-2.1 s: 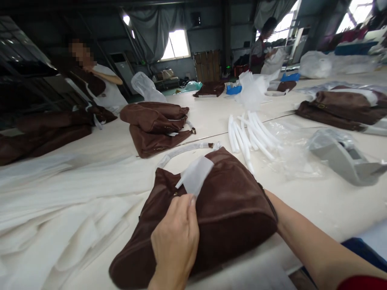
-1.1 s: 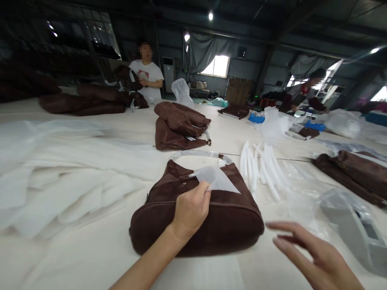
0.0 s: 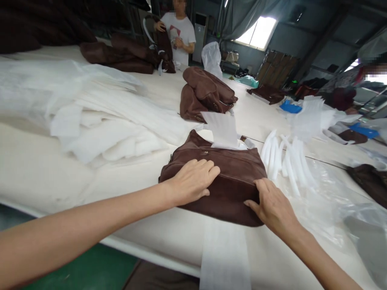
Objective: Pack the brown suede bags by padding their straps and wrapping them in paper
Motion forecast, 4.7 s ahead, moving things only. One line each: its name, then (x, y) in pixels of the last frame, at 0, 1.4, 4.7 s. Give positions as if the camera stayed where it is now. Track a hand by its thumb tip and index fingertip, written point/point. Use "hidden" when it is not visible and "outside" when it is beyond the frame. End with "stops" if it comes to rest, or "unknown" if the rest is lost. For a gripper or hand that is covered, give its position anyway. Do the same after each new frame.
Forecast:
brown suede bag: (218, 177) (216, 181) (205, 168)
left hand: (204, 194)/(210, 180) (163, 182)/(172, 195) (212, 200)/(228, 196)
right hand: (250, 201)/(253, 194) (271, 211)/(251, 204) (189, 100)/(183, 97)

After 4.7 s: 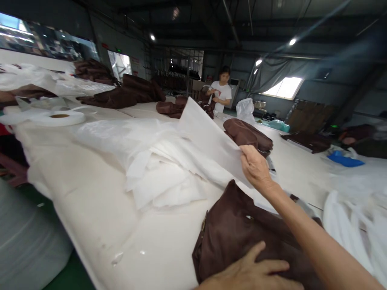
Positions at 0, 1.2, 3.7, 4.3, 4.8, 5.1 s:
brown suede bag: (254, 238) (287, 245) (263, 235) (275, 241) (274, 243) (263, 241)
white wrapping paper sheet: (213, 143) outside outside outside outside outside
left hand: outside (291, 283)/outside (265, 271)/(279, 261) (280, 283)/(287, 278) outside (257, 287)/(286, 288)
right hand: (244, 154)/(236, 150) outside unknown

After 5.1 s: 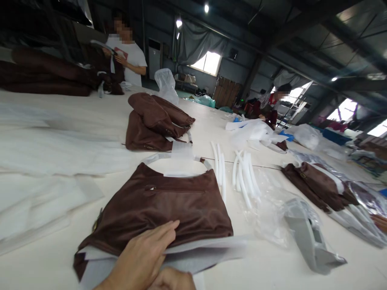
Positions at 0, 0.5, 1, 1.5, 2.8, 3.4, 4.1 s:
brown suede bag: (166, 211) (178, 213) (182, 217) (169, 219) stops
long white wrapping paper strip: (181, 159) (181, 159) (181, 159) (181, 159) (185, 156) (180, 216) (186, 217)
white wrapping paper sheet: (184, 255) (174, 274) stops
left hand: (153, 251)/(179, 234) (167, 255)/(172, 251) unknown
right hand: (143, 277)/outside (213, 251)/(187, 246) (216, 259)/(190, 258) (223, 263)/(211, 253) (187, 161)/(184, 159) (191, 243)/(174, 232) outside

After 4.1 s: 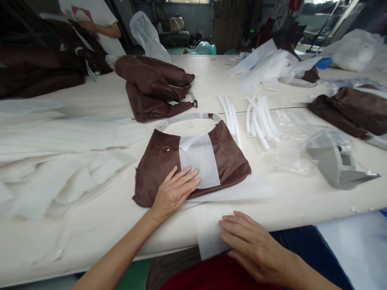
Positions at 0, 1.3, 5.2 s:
right hand: (233, 245)/(221, 234) (209, 227)/(205, 221) (358, 194)/(361, 206)

